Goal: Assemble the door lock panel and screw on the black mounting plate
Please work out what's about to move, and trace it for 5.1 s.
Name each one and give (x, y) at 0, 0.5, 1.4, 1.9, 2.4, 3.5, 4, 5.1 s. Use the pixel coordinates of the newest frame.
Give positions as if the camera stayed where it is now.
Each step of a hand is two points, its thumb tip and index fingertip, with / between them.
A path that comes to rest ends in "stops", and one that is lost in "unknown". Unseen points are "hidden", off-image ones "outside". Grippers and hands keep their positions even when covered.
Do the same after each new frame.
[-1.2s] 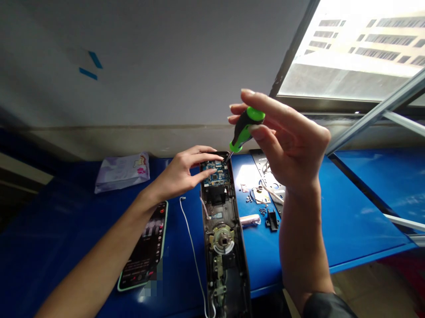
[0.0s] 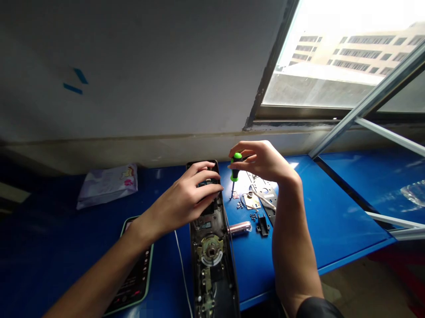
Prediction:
green and black screwdriver: (236, 170) (258, 154) (268, 144) (223, 144) (254, 135) (271, 139) (263, 142) (188, 166)
left hand: (215, 192)/(224, 191) (212, 197)/(218, 186) (212, 197)/(211, 198) (199, 190)/(198, 192) (201, 191)/(202, 187) (201, 194)/(204, 191) (201, 193)/(202, 192) (164, 169)/(178, 165)
right hand: (225, 167)/(230, 161) (258, 146)/(263, 126) (277, 137)/(300, 103) (225, 156)/(229, 113) (257, 131)/(286, 91) (281, 129)/(321, 84) (265, 140)/(313, 90) (190, 174)/(171, 144)

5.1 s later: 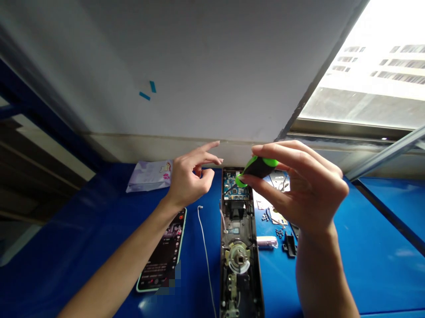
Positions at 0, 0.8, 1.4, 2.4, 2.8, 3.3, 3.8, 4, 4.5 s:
green and black screwdriver: (254, 170) (276, 165) (297, 165) (250, 172) (247, 172) (242, 166) (247, 172) (242, 170) (248, 185)
left hand: (207, 169)/(220, 167) (228, 190)/(236, 183) (234, 195)/(234, 194) (215, 196)/(228, 197) (218, 188)/(231, 185) (226, 184)/(235, 164) stops
right hand: (246, 178)/(251, 151) (267, 170)/(301, 136) (285, 170)/(336, 133) (244, 174)/(246, 150) (234, 181)/(240, 152) (255, 167)/(239, 138) (245, 174)/(250, 148) (256, 171)/(242, 143) (238, 190)/(241, 174)

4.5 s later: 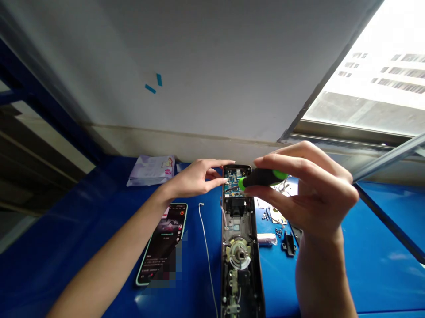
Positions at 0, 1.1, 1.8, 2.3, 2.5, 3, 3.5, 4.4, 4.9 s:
green and black screwdriver: (258, 179) (258, 175) (249, 168) (244, 166) (246, 164) (256, 179) (252, 172) (259, 173) (256, 177)
right hand: (246, 185)/(252, 168) (251, 181)/(239, 157) (249, 177)/(237, 158) (237, 173)/(230, 151) (256, 164)/(231, 140) (247, 188)/(251, 160) (260, 175)/(242, 145) (255, 182)/(262, 148) (257, 188)/(249, 148)

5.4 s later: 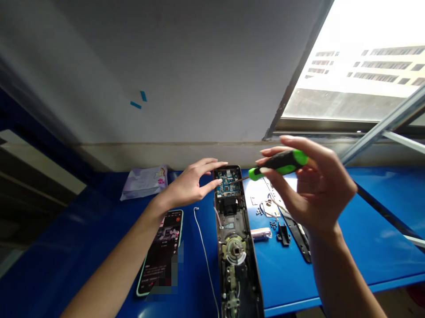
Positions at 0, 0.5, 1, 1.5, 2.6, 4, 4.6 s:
green and black screwdriver: (274, 165) (276, 186) (301, 169) (304, 157) (264, 165) (269, 161) (263, 161)
left hand: (221, 181)/(229, 165) (249, 203)/(256, 200) (246, 202)/(252, 189) (245, 196)/(245, 199) (243, 210)/(240, 192) (222, 186)/(231, 178) (221, 185)/(231, 179)
right hand: (266, 175)/(286, 140) (271, 186)/(271, 174) (290, 170)/(306, 148) (294, 157)/(316, 127) (256, 174)/(254, 149) (265, 165)/(272, 141) (266, 166)/(263, 141)

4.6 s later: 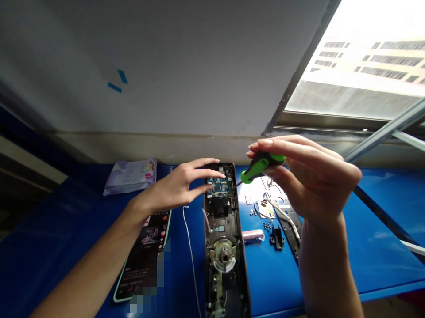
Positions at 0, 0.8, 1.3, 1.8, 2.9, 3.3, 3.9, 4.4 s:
green and black screwdriver: (259, 167) (262, 172) (265, 173) (258, 183) (304, 170) (284, 188) (288, 173) (258, 214)
long black door lock panel: (224, 247) (224, 247) (224, 247) (224, 247) (224, 247) (224, 247) (225, 249) (211, 241)
left hand: (212, 185)/(224, 178) (214, 185)/(224, 178) (213, 185)/(223, 178) (214, 186)/(224, 179) (214, 185)/(224, 177) (247, 212)/(254, 209) (236, 238)/(241, 207) (226, 223)/(229, 197)
right hand: (262, 171)/(261, 141) (256, 179)/(265, 150) (255, 183)/(262, 155) (251, 193)/(242, 174) (288, 172)/(310, 140) (274, 193)/(279, 184) (276, 167)/(288, 160) (254, 207)/(272, 219)

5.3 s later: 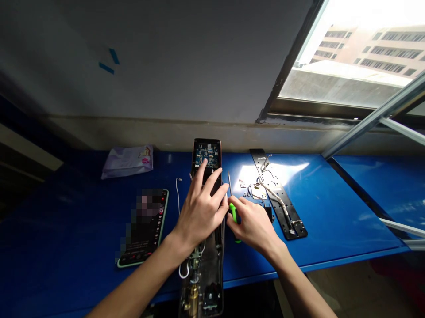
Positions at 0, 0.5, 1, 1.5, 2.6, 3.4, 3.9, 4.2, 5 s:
green and black screwdriver: (233, 211) (235, 224) (235, 228) stops
small red circuit board: (243, 184) (243, 184) (243, 184) (241, 178) (205, 176) stops
small black mounting plate: (269, 214) (269, 214) (269, 214) (269, 214) (269, 214) (269, 214) (269, 214) (269, 214) (217, 169)
left hand: (222, 196)/(230, 187) (229, 199)/(235, 194) (238, 194)/(238, 194) (236, 193)/(242, 191) (197, 183)/(199, 166) (197, 184)/(201, 168) (237, 191)/(245, 187) (252, 196)/(254, 197) (186, 173)/(191, 161)
right hand: (232, 215)/(229, 211) (231, 217)/(230, 217) (244, 179)/(245, 173) (234, 177)/(235, 171) (204, 178)/(205, 177) (209, 179)/(210, 175) (259, 166)/(258, 165) (260, 202)/(265, 196) (210, 174)/(216, 169)

